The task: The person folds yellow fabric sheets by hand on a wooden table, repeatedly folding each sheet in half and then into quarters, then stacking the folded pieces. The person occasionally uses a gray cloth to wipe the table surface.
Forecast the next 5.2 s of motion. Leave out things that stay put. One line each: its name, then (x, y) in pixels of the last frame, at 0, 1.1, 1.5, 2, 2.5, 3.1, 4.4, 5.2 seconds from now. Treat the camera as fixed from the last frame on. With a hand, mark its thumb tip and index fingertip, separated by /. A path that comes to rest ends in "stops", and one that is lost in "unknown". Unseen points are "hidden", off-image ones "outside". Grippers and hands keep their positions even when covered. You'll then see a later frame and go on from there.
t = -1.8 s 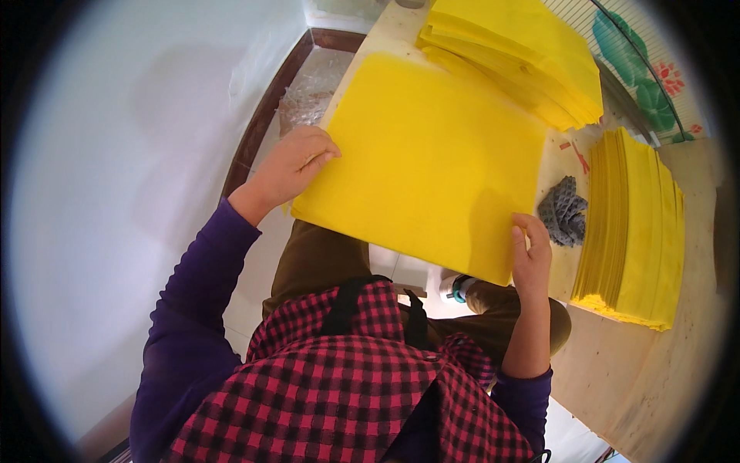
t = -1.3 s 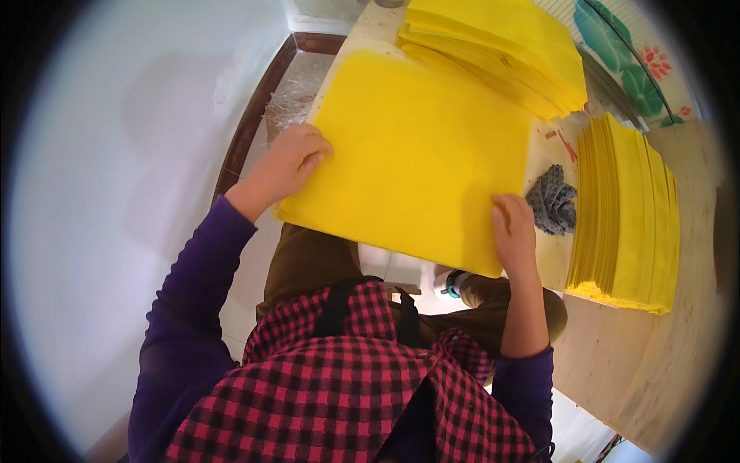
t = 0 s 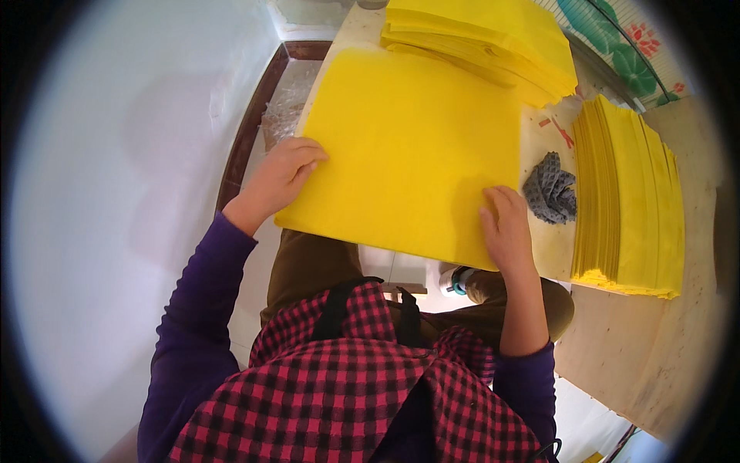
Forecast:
left hand: (310, 165)/(321, 156) (306, 185)/(311, 175) (305, 186)/(310, 177) (304, 187)/(308, 177) (304, 188)/(308, 178) (304, 188)/(310, 176) (305, 195)/(309, 185) (293, 164)/(300, 144)
right hand: (487, 209)/(492, 191) (492, 221)/(494, 213) (493, 220)/(495, 216) (490, 230)/(492, 222) (485, 228)/(488, 219) (440, 226)/(442, 207) (433, 225)/(430, 215) (528, 210)/(517, 193)

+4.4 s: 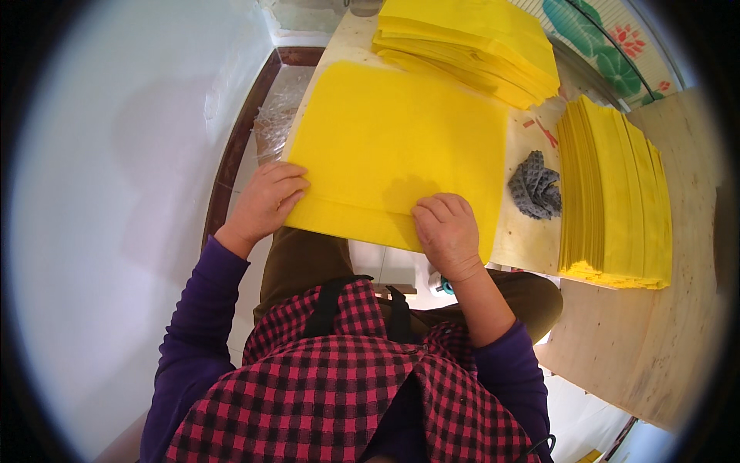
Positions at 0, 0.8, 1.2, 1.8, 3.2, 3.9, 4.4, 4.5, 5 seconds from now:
left hand: (297, 193)/(302, 184) (287, 163)/(293, 145) (288, 166)/(291, 147) (288, 169)/(292, 148) (287, 170)/(292, 152) (301, 190)/(306, 180) (303, 182)/(303, 174) (306, 170)/(305, 163) (306, 181)/(307, 172)
right hand: (422, 221)/(418, 211) (513, 206)/(503, 191) (503, 208)/(500, 191) (478, 238)/(488, 213) (489, 234)/(491, 222) (489, 233)/(487, 224) (481, 221)/(481, 209) (481, 208)/(480, 198) (480, 217)/(480, 208)

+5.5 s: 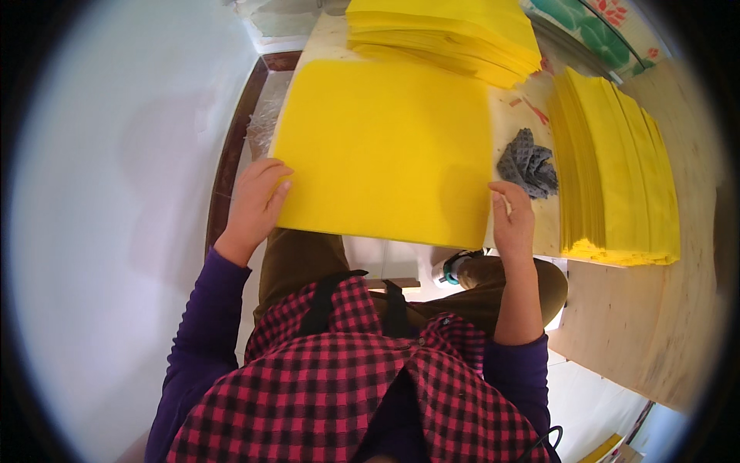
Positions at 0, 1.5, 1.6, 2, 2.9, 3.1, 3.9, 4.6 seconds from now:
left hand: (285, 183)/(286, 173) (529, 357)/(542, 347) (543, 392)/(557, 382) outside outside outside outside unknown
right hand: (495, 194)/(494, 186) (527, 206)/(520, 210) (525, 208)/(519, 213) (510, 225)/(505, 229) stops

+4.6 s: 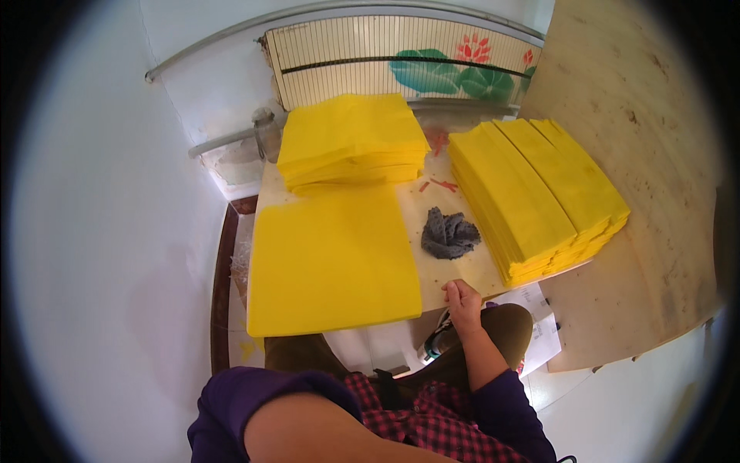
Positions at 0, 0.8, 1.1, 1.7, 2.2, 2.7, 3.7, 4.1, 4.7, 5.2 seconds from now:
left hand: outside (321, 365)/(318, 371) (354, 370)/(352, 369) (361, 372)/(357, 371) (361, 370)/(359, 369) (362, 369)/(360, 368) (363, 366)/(362, 364) (366, 365)/(365, 364) (354, 364)/(360, 358) (237, 280)/(242, 270)
right hand: (448, 283)/(445, 289) (439, 305)/(438, 304) (398, 353)/(404, 353) (386, 357)/(398, 359) (399, 364)/(391, 360) (394, 361)/(393, 360) (399, 359)/(395, 358) (406, 361)/(398, 361) (404, 358)/(404, 357) (440, 292)/(434, 291)

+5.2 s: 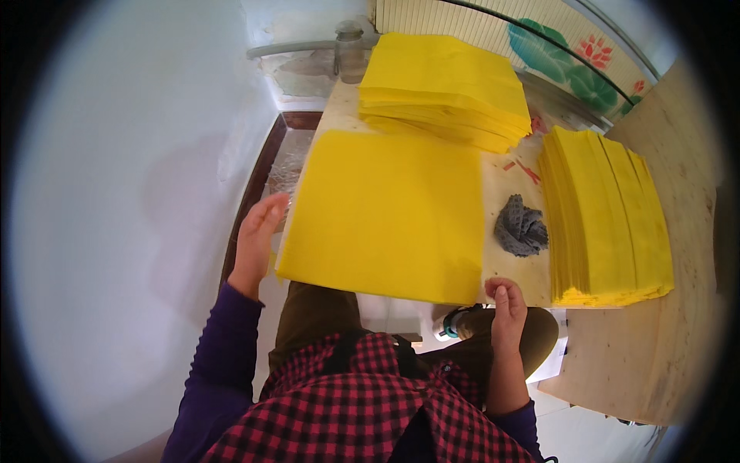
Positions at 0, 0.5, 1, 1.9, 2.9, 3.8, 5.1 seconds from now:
thin stack of flat yellow fabric sheets: (387, 213) (389, 217) (391, 216) (390, 216) (407, 219) stops
left hand: (278, 209)/(286, 197) (292, 156)/(303, 153) (303, 152)/(317, 150) (302, 151)/(314, 147) (374, 229)/(385, 202) (439, 277)/(453, 251) unknown
right hand: (498, 287)/(490, 283) (480, 250)/(482, 234) (480, 255)/(484, 237) (476, 262)/(485, 241) (495, 272)/(493, 263) (501, 276)/(495, 271) (510, 229)/(512, 228)

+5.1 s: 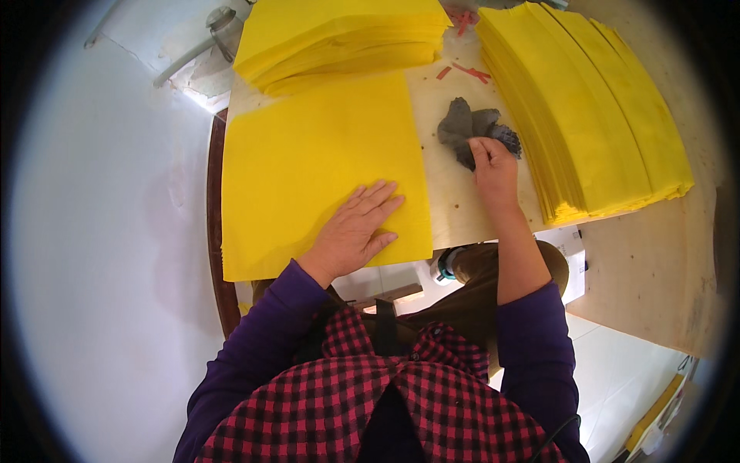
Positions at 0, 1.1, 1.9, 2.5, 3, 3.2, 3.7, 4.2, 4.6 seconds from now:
right hand: (467, 146)/(471, 143) (446, 220)/(440, 199) (443, 232)/(441, 226) (427, 242)/(433, 225) (430, 241)/(435, 222) (430, 238)/(436, 219) (424, 229)/(434, 203) (420, 226)/(429, 199) (428, 216)/(422, 228)

